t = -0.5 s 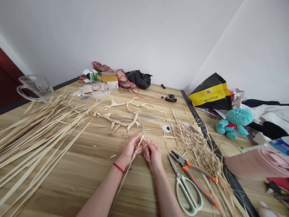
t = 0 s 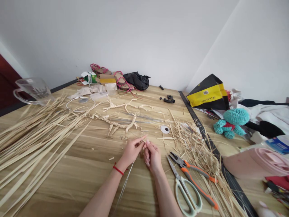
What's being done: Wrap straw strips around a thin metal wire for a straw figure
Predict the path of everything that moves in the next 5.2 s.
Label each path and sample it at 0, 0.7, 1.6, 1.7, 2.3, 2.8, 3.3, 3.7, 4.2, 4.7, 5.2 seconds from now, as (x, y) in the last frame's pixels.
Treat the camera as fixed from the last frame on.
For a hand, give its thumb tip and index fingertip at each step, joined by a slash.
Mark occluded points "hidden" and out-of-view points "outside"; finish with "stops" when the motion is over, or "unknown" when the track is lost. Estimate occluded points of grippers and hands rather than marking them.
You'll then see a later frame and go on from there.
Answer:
left hand: (146, 143)/(148, 136) (144, 142)/(146, 143) (144, 140)/(144, 135) (144, 140)/(144, 135) (142, 139)/(143, 134) (143, 140)/(145, 138) (143, 140)/(144, 139) (142, 138)/(142, 141) (143, 138)/(141, 142) (141, 136)/(144, 141) (146, 148)/(149, 142)
right hand: (148, 141)/(144, 148) (138, 148)/(139, 151) (141, 144)/(139, 149) (142, 143)/(139, 148) (138, 147)/(137, 148) (140, 146)/(138, 147) (139, 146)/(138, 148) (144, 140)/(138, 143) (143, 140)/(138, 147) (142, 141)/(137, 142) (145, 141)/(141, 144)

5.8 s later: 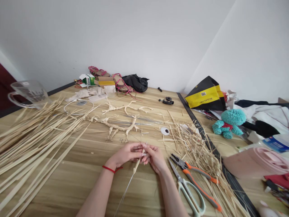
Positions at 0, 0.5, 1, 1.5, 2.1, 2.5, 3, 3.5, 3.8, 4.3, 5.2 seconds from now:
straw-wrapped metal wire: (135, 170) (135, 170) (136, 171) (137, 170) (139, 173) (136, 170) (138, 171) (140, 171) (143, 170) (141, 171) (141, 171)
left hand: (144, 155)/(149, 146) (144, 154)/(148, 144) (146, 153)/(148, 146) (146, 151)/(152, 146) (144, 143)/(149, 145) (143, 143)/(148, 143) (143, 141)/(146, 140) (143, 142)/(144, 148) (143, 142)/(144, 145) (143, 146)/(145, 153) (142, 147)/(142, 155)
right hand: (144, 146)/(140, 151) (146, 145)/(141, 149) (147, 145)/(144, 147) (148, 144)/(145, 145) (150, 146)/(146, 148) (150, 145)/(143, 144) (148, 145)/(144, 145) (148, 144)/(145, 144) (149, 143)/(147, 143) (146, 144)/(143, 141) (144, 153)/(141, 144)

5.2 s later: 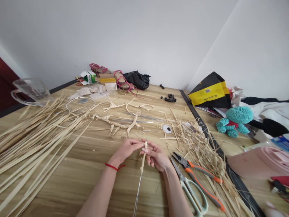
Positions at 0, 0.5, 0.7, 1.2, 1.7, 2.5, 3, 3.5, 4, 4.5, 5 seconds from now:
straw-wrapped metal wire: (142, 169) (144, 167) (144, 168) (145, 166) (148, 167) (151, 167) (150, 164) (151, 166) (149, 166) (151, 167) (151, 167)
left hand: (144, 145)/(143, 153) (144, 146)/(144, 154) (144, 145)/(144, 152) (146, 140)/(143, 150) (148, 141)/(147, 149) (146, 142)/(145, 149) (144, 140)/(145, 144) (145, 142)/(145, 147) (146, 141)/(145, 149) stops
right hand: (145, 151)/(142, 142) (148, 143)/(145, 144) (148, 142)/(146, 145) (148, 141)/(146, 143) (149, 141)/(147, 146) (149, 140)/(148, 146) (147, 142)/(143, 140) (148, 140)/(148, 148) stops

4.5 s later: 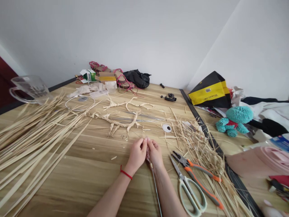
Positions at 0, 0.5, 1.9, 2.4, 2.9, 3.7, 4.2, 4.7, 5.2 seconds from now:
straw-wrapped metal wire: (151, 166) (151, 165) (150, 166) (148, 171) (146, 170) (153, 166) (151, 167) (142, 162) (137, 160)
left hand: (146, 141)/(146, 148) (146, 139)/(146, 149) (144, 141)/(143, 148) (142, 139)/(141, 147) (141, 136)/(143, 145) (143, 137)/(147, 138) (150, 141)/(150, 144) (141, 135)/(143, 135) (143, 136)/(145, 143)
right hand: (148, 138)/(148, 146) (149, 139)/(149, 147) (148, 142)/(146, 144) (142, 145)/(139, 141) (141, 146)/(137, 148) (150, 140)/(146, 140) (148, 141)/(146, 148) (139, 148)/(137, 155) (137, 148)/(138, 156)

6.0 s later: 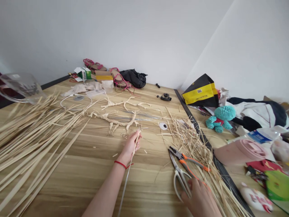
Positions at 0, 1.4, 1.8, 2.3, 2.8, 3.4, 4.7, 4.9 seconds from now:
straw-wrapped metal wire: (133, 154) (138, 157) (138, 157) (139, 157) (138, 158) stops
scissors with pale green handles: (178, 171) (150, 153) (150, 152) (153, 153) (154, 153) (162, 158) (164, 160) (164, 160)
left hand: (140, 131)/(141, 138) (142, 133)/(143, 140) (142, 133)/(143, 141) (145, 134)/(145, 141) (145, 134)/(145, 142) (147, 135)/(146, 145) stops
right hand: (185, 190)/(186, 188) (151, 168)/(152, 162) (151, 165)/(153, 164) (153, 165)/(157, 165) (153, 163)/(157, 165) (164, 168)/(167, 167) (156, 140)/(150, 138) (163, 142)/(160, 138)

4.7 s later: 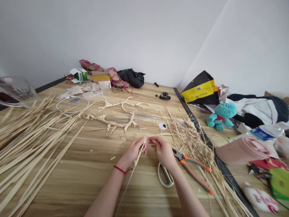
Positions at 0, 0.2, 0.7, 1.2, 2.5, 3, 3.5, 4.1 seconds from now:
straw-wrapped metal wire: (135, 163) (135, 162) (137, 161) (136, 163) (137, 169) (136, 168) (138, 177) (141, 166)
long flat straw strip: (53, 159) (53, 159) (53, 159) (53, 159) hidden outside (123, 205) (122, 201)
left hand: (146, 138)/(146, 149) (146, 137)/(146, 148) (142, 137)/(146, 140) (143, 138)/(147, 140) unknown
right hand: (155, 141)/(149, 139) (163, 143)/(159, 139) (142, 140)/(136, 142) (143, 143)/(138, 144) (143, 146)/(138, 149) (141, 147)/(136, 149) (143, 155)/(139, 155) (147, 148)/(143, 146)

